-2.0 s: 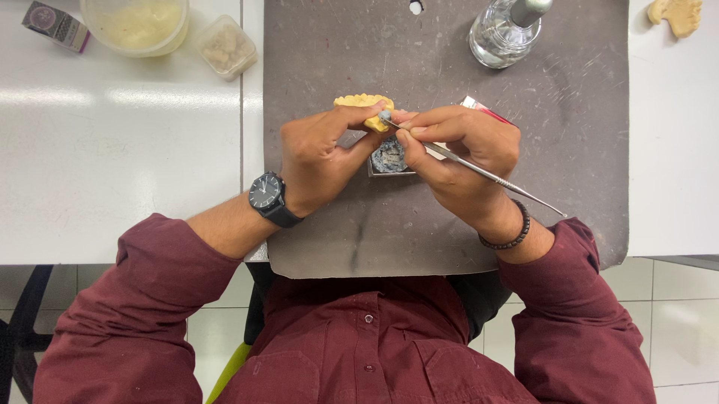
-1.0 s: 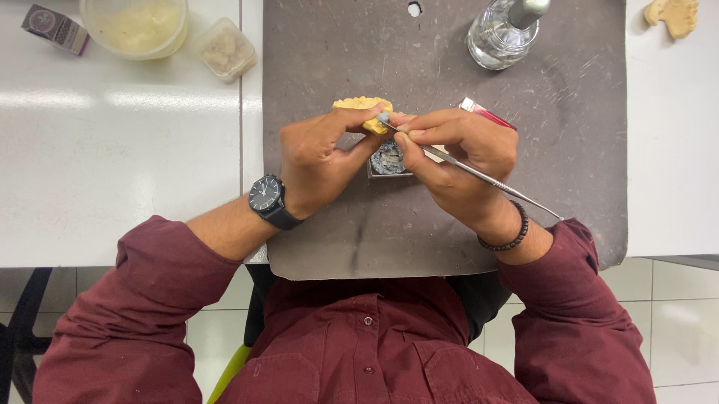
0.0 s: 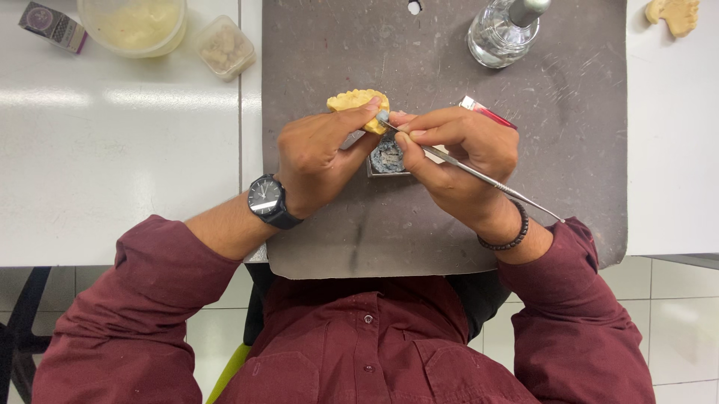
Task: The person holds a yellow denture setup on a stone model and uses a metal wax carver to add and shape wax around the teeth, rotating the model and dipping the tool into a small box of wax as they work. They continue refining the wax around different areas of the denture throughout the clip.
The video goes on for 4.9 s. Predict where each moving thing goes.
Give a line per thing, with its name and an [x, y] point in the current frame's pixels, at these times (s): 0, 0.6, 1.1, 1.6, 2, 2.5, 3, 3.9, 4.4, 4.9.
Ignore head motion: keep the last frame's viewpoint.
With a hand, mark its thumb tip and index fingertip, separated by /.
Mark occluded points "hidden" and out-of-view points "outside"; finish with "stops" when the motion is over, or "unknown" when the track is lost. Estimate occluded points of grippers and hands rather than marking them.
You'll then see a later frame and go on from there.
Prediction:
yellow dental model with blue wax tooth: [361, 108] [361, 108] [372, 110] [354, 152] [349, 161] [348, 162] [350, 164] [352, 163] [352, 163] [384, 114]
metal wax carver: [473, 171] [472, 173] [530, 142] [530, 153] [443, 165] [439, 170] [435, 169] [442, 170] [442, 169] [525, 135]
left hand: [381, 134]/[377, 101] [382, 134]/[378, 102] [366, 121]/[377, 58] [349, 131]/[375, 136] [352, 135]/[356, 151] [356, 129]/[359, 156] [356, 126]/[354, 155] [353, 124]/[360, 160] [351, 122]/[361, 159] [378, 111]/[390, 89]
right hand: [401, 136]/[418, 137] [401, 139]/[417, 138] [460, 92]/[452, 86] [494, 118]/[439, 96] [378, 167]/[386, 140] [375, 163]/[387, 148] [376, 167]/[385, 150] [377, 169]/[398, 154] [378, 167]/[398, 154] [503, 83]/[450, 75]

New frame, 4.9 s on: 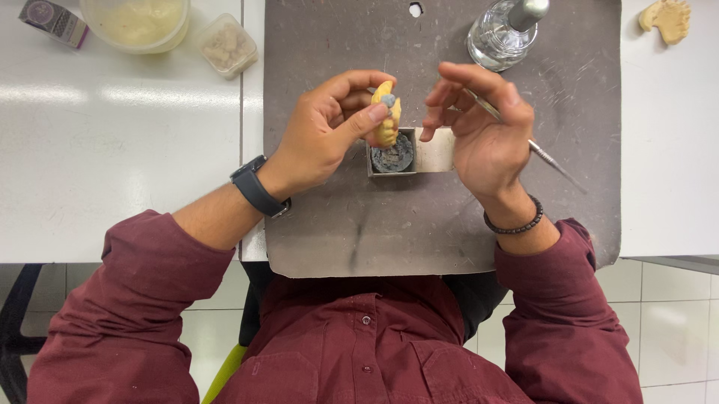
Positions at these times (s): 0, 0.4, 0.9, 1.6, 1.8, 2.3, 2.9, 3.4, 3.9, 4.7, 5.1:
yellow dental model with blue wax tooth: [384, 114] [372, 104] [368, 109] [365, 108] [365, 107] [363, 106] [363, 107] [363, 106] [375, 99] [386, 99] [391, 96]
metal wax carver: [524, 137] [476, 146] [480, 154] [470, 160] [469, 159] [465, 160] [465, 161] [469, 157] [502, 134] [557, 93] [586, 47]
left hand: [379, 112]/[391, 90] [392, 131]/[380, 104] [391, 133]/[381, 103] [390, 131]/[380, 105] [389, 131]/[379, 104] [387, 130]/[375, 110] [387, 132]/[376, 108] [387, 130]/[379, 104] [396, 130]/[381, 109] [394, 137]/[380, 116] [400, 130]/[388, 108]
right hand: [502, 86]/[450, 77] [412, 122]/[417, 108] [414, 126]/[425, 120] [402, 126]/[416, 131] [402, 127]/[414, 131] [399, 127]/[411, 130] [398, 126]/[411, 129] [401, 129]/[413, 130] [451, 82]/[465, 86] [525, 24]/[545, 33] outside

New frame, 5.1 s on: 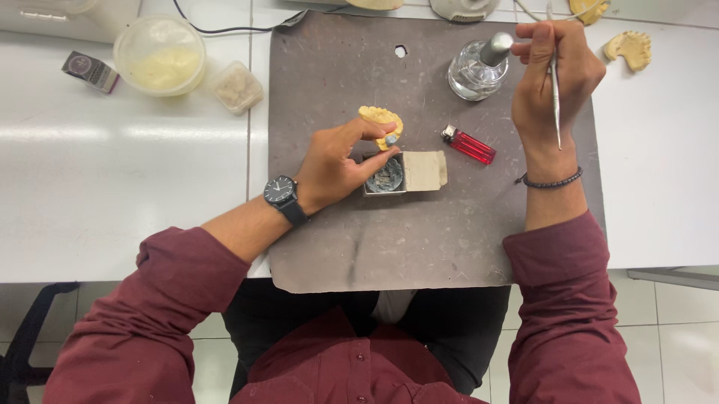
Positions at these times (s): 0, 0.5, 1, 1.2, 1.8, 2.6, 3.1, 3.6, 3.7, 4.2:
yellow dental model with blue wax tooth: [383, 125] [388, 123] [387, 133] [380, 140] [373, 134] stops
metal wax carver: [555, 76] [581, 82] [601, 86] [585, 96] [586, 92] [586, 86] [587, 76] [587, 80] [589, 78] [593, 75]
left hand: [393, 154]/[381, 135] [399, 152]/[391, 128] [395, 162]/[386, 141] [386, 169]/[377, 147] [381, 168]/[369, 148] [379, 159]/[367, 139] stops

